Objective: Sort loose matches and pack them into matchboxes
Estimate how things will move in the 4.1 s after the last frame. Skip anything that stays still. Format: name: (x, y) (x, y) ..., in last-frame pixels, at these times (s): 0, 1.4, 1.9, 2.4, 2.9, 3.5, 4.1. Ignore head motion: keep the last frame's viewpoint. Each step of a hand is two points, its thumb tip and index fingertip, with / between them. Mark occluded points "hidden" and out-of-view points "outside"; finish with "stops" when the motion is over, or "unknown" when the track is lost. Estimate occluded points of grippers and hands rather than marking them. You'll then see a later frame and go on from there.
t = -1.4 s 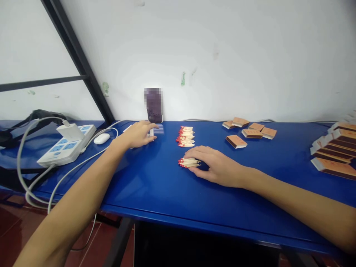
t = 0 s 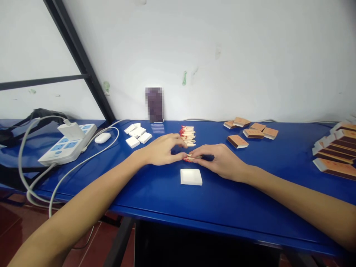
white matchbox tray: (191, 177) (191, 177) (191, 177) (191, 177) (193, 184) (193, 179) (195, 176)
bunch of red-tipped matches: (193, 158) (192, 157) (193, 158) (193, 173) (192, 178) (194, 175) (195, 174)
left hand: (188, 155)/(188, 152) (192, 161)/(185, 161) (192, 163)/(187, 161) (191, 185)/(186, 176) (189, 195)/(187, 179) (191, 190)/(186, 175) (194, 188)/(189, 173)
right hand: (193, 159)/(189, 160) (194, 160)/(190, 159) (194, 161)/(190, 159) (195, 174)/(192, 177) (196, 179)/(190, 183) (205, 177)/(199, 174) (203, 172)/(200, 173)

